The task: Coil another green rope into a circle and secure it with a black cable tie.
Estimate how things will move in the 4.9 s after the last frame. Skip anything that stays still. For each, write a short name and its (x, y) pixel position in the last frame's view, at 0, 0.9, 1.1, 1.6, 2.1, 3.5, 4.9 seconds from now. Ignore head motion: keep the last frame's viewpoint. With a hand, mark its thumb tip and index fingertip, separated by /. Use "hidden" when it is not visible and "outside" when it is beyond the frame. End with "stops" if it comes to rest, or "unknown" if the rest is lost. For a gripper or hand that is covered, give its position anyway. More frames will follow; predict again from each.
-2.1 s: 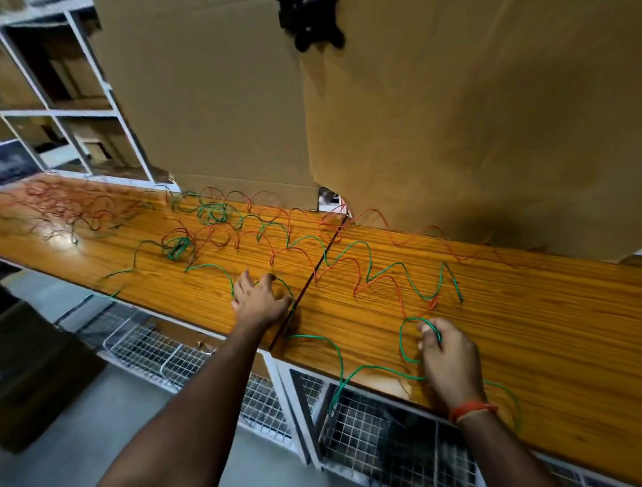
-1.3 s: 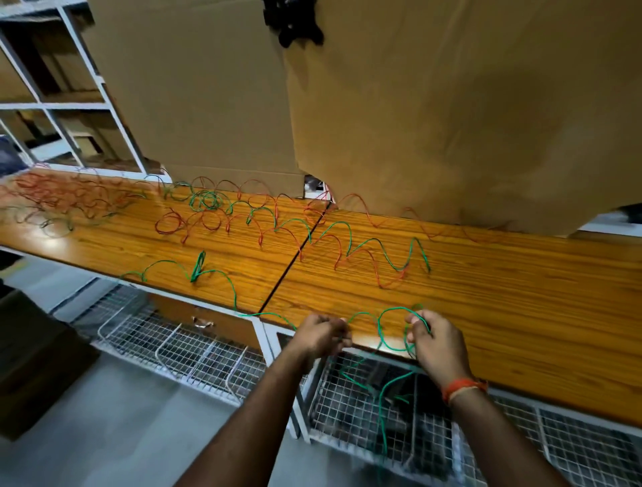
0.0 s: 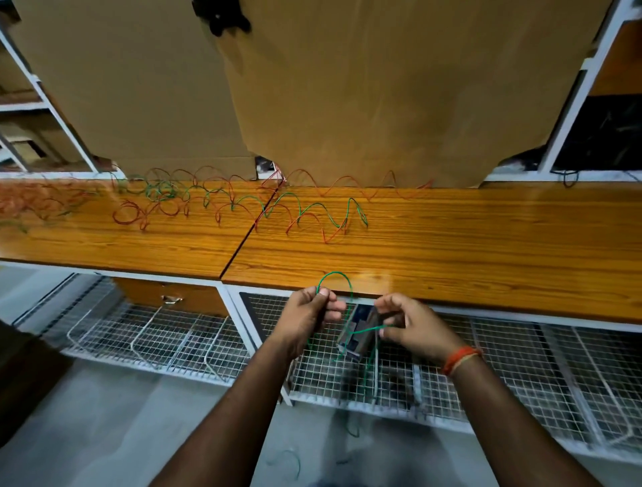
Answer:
long green rope: (351, 311) (364, 277) (319, 290) (339, 275) (300, 300) (291, 301) (288, 320)
left hand: (327, 288)/(336, 299) (297, 302)/(296, 319) (311, 294)/(314, 313) (308, 286)/(312, 302) (252, 253)/(270, 247) (273, 281)/(274, 286) (276, 296)/(280, 310)
right hand: (380, 334)/(373, 309) (399, 274)/(393, 266) (353, 304)/(359, 262) (368, 278)/(361, 286) (328, 332)/(331, 343) (308, 297)/(311, 315) (304, 298)/(296, 318)

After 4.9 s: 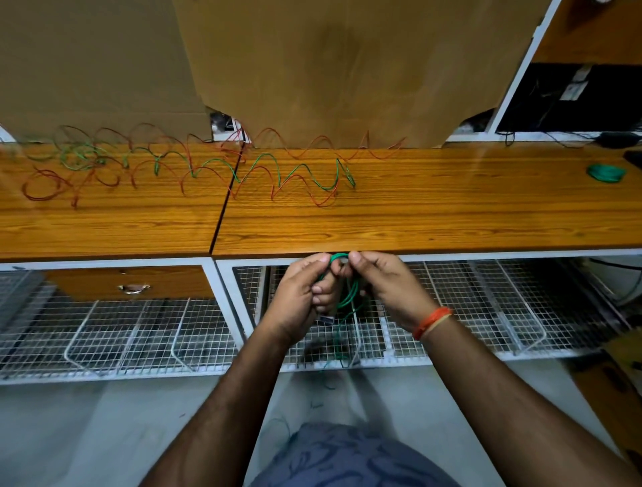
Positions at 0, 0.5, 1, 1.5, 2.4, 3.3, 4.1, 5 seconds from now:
long green rope: (342, 281) (338, 283) (297, 259) (318, 275) (346, 280) (299, 261) (411, 255) (477, 254)
left hand: (329, 257)/(338, 271) (325, 259)/(334, 270) (271, 249)/(269, 252) (302, 250)/(316, 257) (334, 258)/(342, 269) (275, 244)/(281, 245) (401, 240)/(416, 255) (458, 238)/(484, 243)
right hand: (352, 256)/(344, 279) (353, 254)/(352, 275) (393, 304)/(393, 300) (353, 289)/(350, 296) (361, 247)/(358, 274) (404, 299)/(401, 295) (431, 241)/(429, 237) (483, 223)/(480, 246)

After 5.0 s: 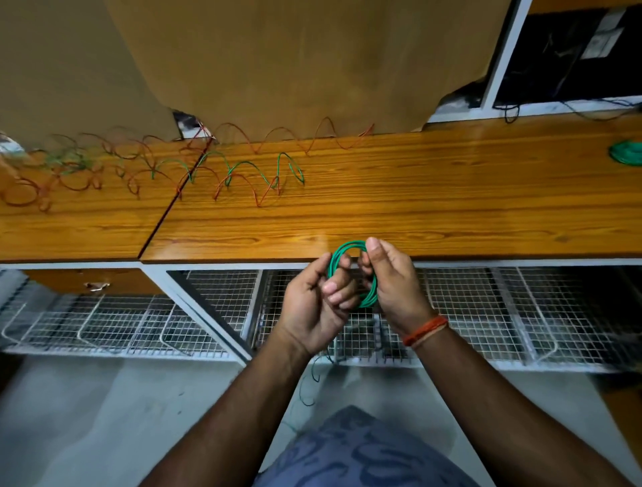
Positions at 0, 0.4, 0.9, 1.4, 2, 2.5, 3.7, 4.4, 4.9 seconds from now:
long green rope: (352, 274) (331, 275) (281, 258) (288, 265) (310, 268) (311, 268) (304, 262) (303, 257) (306, 266)
left hand: (333, 255)/(349, 265) (307, 250)/(310, 259) (251, 243)/(252, 248) (280, 245)/(293, 256) (294, 240)/(298, 262) (292, 248)/(312, 260) (275, 238)/(276, 257) (280, 232)/(280, 251) (290, 238)/(300, 261)
right hand: (368, 236)/(364, 264) (352, 253)/(346, 274) (376, 294)/(373, 295) (307, 273)/(304, 276) (320, 238)/(309, 258) (331, 236)/(328, 263) (400, 259)/(402, 271) (327, 299)/(334, 287) (323, 256)/(318, 262)

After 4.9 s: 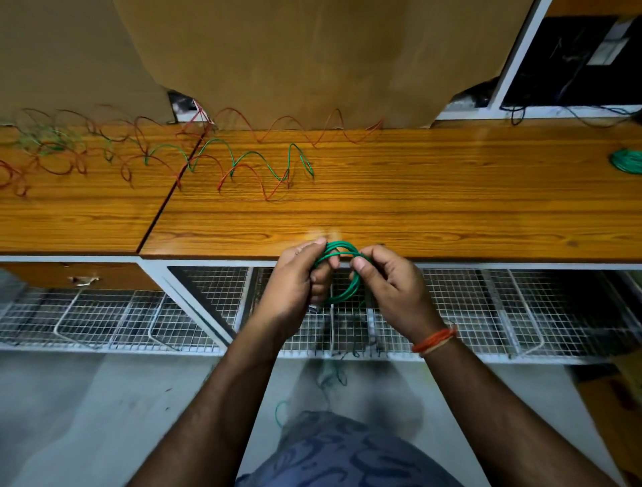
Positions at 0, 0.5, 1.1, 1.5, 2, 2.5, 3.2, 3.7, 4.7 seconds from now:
long green rope: (340, 270) (350, 289) (299, 263) (296, 261) (303, 267) (318, 266) (327, 266) (333, 277) (288, 259)
left hand: (323, 239)/(337, 265) (345, 261)/(342, 287) (269, 241)/(275, 252) (275, 240)/(288, 253) (297, 246)/(306, 267) (299, 245)/(316, 270) (305, 244)/(324, 257) (309, 249)/(315, 267) (263, 237)/(274, 247)
right hand: (356, 259)/(350, 265) (362, 265)/(349, 272) (383, 302)/(381, 305) (348, 294)/(346, 302) (327, 274)/(316, 269) (328, 248)/(327, 228) (340, 236)/(337, 261) (353, 246)/(342, 271) (358, 286)/(352, 286)

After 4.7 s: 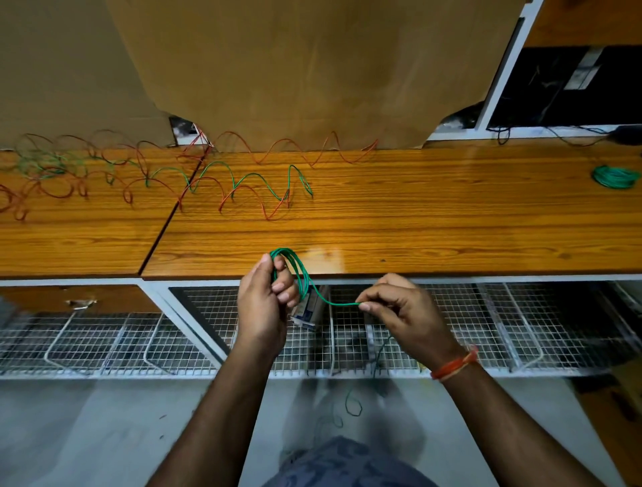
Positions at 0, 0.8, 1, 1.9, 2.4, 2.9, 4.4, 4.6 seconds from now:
long green rope: (294, 277) (321, 284) (328, 288) (333, 299) (339, 298) (318, 283) (363, 291) (362, 291)
left hand: (269, 256)/(281, 267) (313, 269)/(316, 300) (319, 265)/(320, 297) (323, 268)/(327, 290) (329, 259)/(343, 294) (300, 245)/(306, 273) (342, 244)/(354, 283) (349, 254)/(352, 288)
right hand: (363, 303)/(357, 302) (339, 285)/(337, 273) (337, 278)/(328, 249) (344, 281)/(347, 269) (345, 271)/(347, 278) (414, 287)/(409, 288) (377, 266)/(375, 291) (374, 267)/(370, 290)

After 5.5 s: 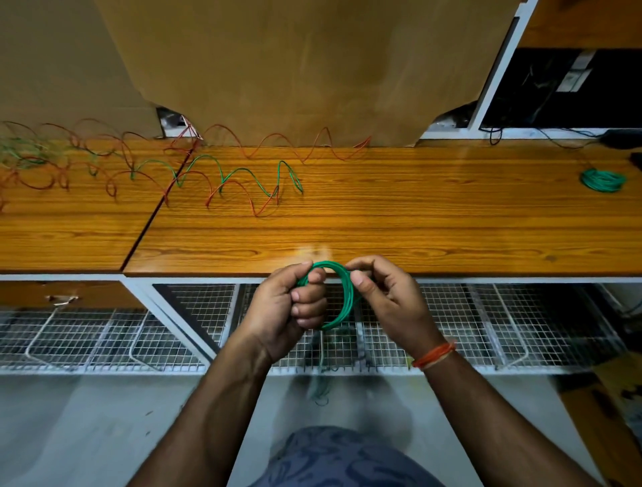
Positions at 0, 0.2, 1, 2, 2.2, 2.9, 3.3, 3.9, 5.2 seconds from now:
long green rope: (329, 293) (305, 291) (268, 273) (298, 305) (291, 305) (247, 295) (239, 288) (247, 281) (205, 300)
left hand: (311, 263)/(313, 278) (286, 260)/(288, 274) (243, 247)/(261, 254) (278, 275)/(298, 306) (267, 272)/(277, 298) (228, 266)/(241, 288) (223, 257)/(223, 272) (222, 250)/(218, 262) (205, 278)/(221, 298)
right hand: (352, 278)/(346, 272) (383, 285)/(380, 275) (323, 340)/(305, 311) (307, 270)/(299, 256) (298, 273)/(292, 261) (264, 268)/(254, 273) (261, 261)/(247, 253) (281, 282)/(278, 269) (217, 302)/(218, 299)

